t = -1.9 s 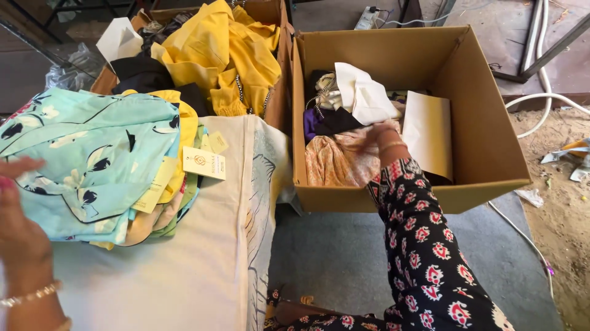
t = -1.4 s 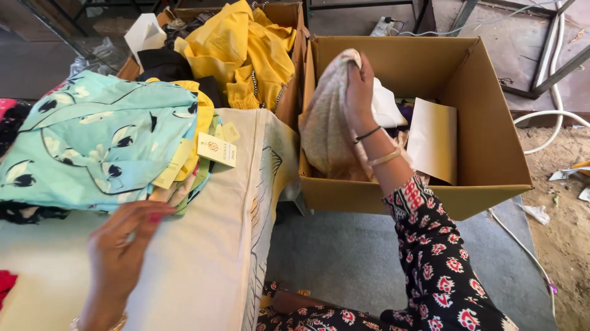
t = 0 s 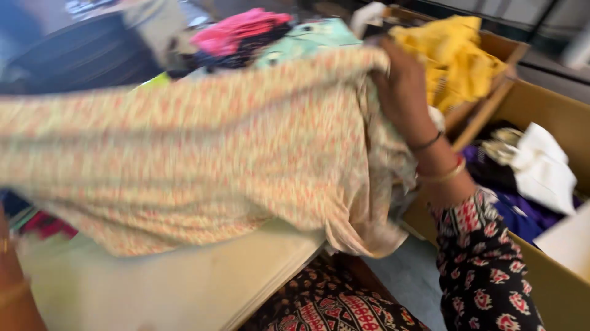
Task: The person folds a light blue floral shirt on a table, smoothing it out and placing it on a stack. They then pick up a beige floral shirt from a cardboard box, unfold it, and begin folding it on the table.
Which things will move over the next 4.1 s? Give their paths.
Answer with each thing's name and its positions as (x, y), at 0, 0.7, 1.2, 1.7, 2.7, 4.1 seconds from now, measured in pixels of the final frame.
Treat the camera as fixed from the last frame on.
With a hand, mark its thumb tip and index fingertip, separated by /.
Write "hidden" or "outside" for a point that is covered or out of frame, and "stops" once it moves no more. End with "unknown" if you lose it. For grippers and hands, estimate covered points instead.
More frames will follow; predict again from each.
beige floral shirt: (221, 152) (186, 180) (157, 203) (168, 167) (210, 223) (207, 234)

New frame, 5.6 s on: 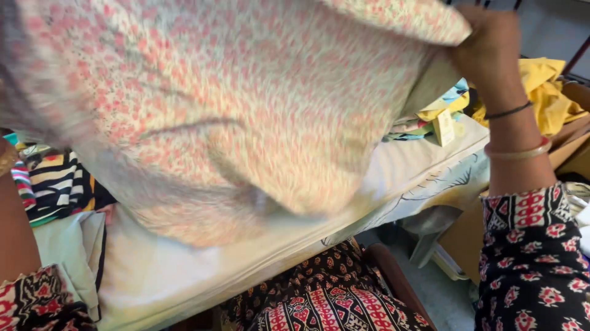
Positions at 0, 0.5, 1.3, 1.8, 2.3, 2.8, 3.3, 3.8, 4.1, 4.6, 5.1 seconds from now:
beige floral shirt: (240, 110) (228, 162) (271, 189) (263, 186) (261, 188) (266, 182) (267, 184) (271, 172) (278, 165) (261, 168) (262, 183)
right hand: (444, 41)/(445, 23) (463, 7)/outside (368, 48)/(361, 39) (349, 166)/(337, 144) (394, 204)/(396, 184) (443, 198)/(433, 184) (392, 217)/(383, 187) (440, 176)/(431, 169) (416, 122)/(418, 118) (405, 157)/(418, 142) (466, 178)/(460, 173)

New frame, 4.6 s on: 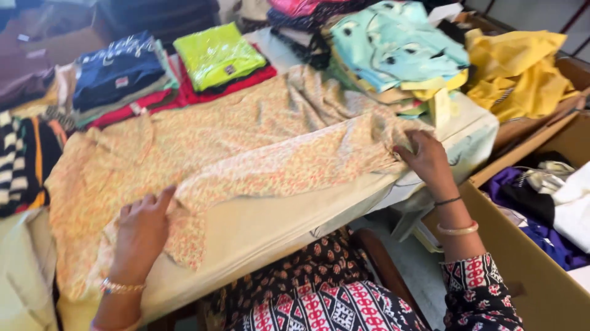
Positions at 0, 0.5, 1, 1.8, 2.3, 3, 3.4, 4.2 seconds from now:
beige floral shirt: (244, 156) (247, 170) (249, 163) (258, 166) (254, 169) (261, 176) (257, 148) (262, 167)
left hand: (168, 216)/(167, 187) (158, 270)/(160, 248) (278, 210)/(287, 168) (321, 119)/(325, 114) (269, 77)/(268, 66) (331, 54)/(330, 45) (335, 155)/(356, 130) (257, 162)/(255, 163)
right hand: (395, 146)/(408, 130) (455, 168)/(449, 163) (450, 175)/(452, 171) (381, 195)/(372, 180) (393, 165)/(396, 164) (400, 146)/(399, 135) (373, 173)/(373, 165) (423, 141)/(427, 128)

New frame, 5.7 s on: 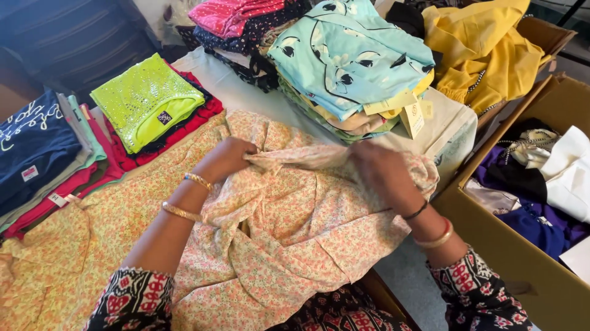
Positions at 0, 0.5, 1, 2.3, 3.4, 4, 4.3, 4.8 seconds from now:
beige floral shirt: (230, 225) (240, 207) (239, 210) (228, 239) (212, 234) (215, 226) (215, 230) (208, 221)
left hand: (253, 161)/(256, 150) (220, 63)/(224, 56) (236, 82)/(229, 76) (320, 115)/(337, 93) (159, 130)/(157, 127) (154, 188)/(135, 178) (118, 197)/(100, 198) (70, 197)/(67, 194)
right hand: (361, 164)/(354, 150) (352, 278)/(331, 248) (431, 148)/(436, 138) (388, 148)/(383, 143) (359, 199)/(343, 180) (378, 194)/(367, 176) (387, 198)/(378, 179) (389, 195)/(384, 176)

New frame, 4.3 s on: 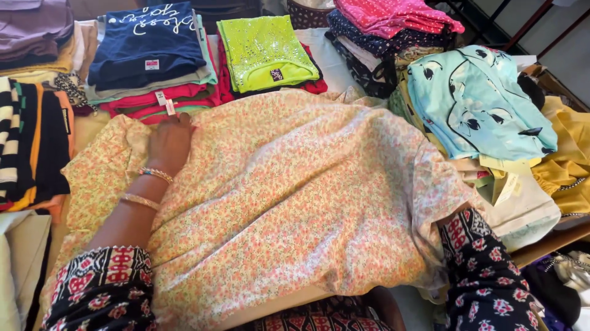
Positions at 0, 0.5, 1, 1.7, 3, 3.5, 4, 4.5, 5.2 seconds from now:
beige floral shirt: (263, 202) (262, 192) (276, 195) (286, 197) (273, 197) (272, 208) (280, 191) (276, 148) (266, 60)
left hand: (195, 131)/(180, 124) (160, 111)/(158, 107) (282, 202)/(288, 172) (278, 216)/(290, 176) (280, 296)/(280, 268) (233, 283)/(224, 276) (235, 229)/(225, 208) (144, 127)/(143, 108) outside
right hand: (426, 253)/(427, 232) (429, 251)/(433, 231) (433, 268)/(441, 249) (462, 243)/(472, 227) (402, 273)/(398, 267) (386, 250)/(381, 239) (366, 213)/(371, 203) (422, 182)/(414, 160) outside

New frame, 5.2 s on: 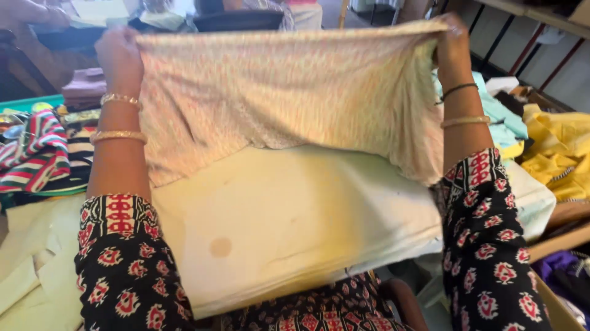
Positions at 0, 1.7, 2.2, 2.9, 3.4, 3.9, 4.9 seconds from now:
beige floral shirt: (286, 92) (285, 163) (275, 160) (273, 154) (272, 179) (260, 171) (272, 161)
left hand: (132, 41)/(132, 33) (138, 122)/(128, 107) (156, 220)/(142, 215) (97, 210)/(108, 204) (132, 263)/(127, 258) (328, 218)/(332, 203) (347, 218)/(363, 196)
right hand: (446, 24)/(435, 25) (437, 80)/(433, 79) (394, 148)/(394, 130) (389, 176)/(387, 168) (387, 212)/(383, 202) (439, 189)/(437, 176) (475, 63)/(466, 60)

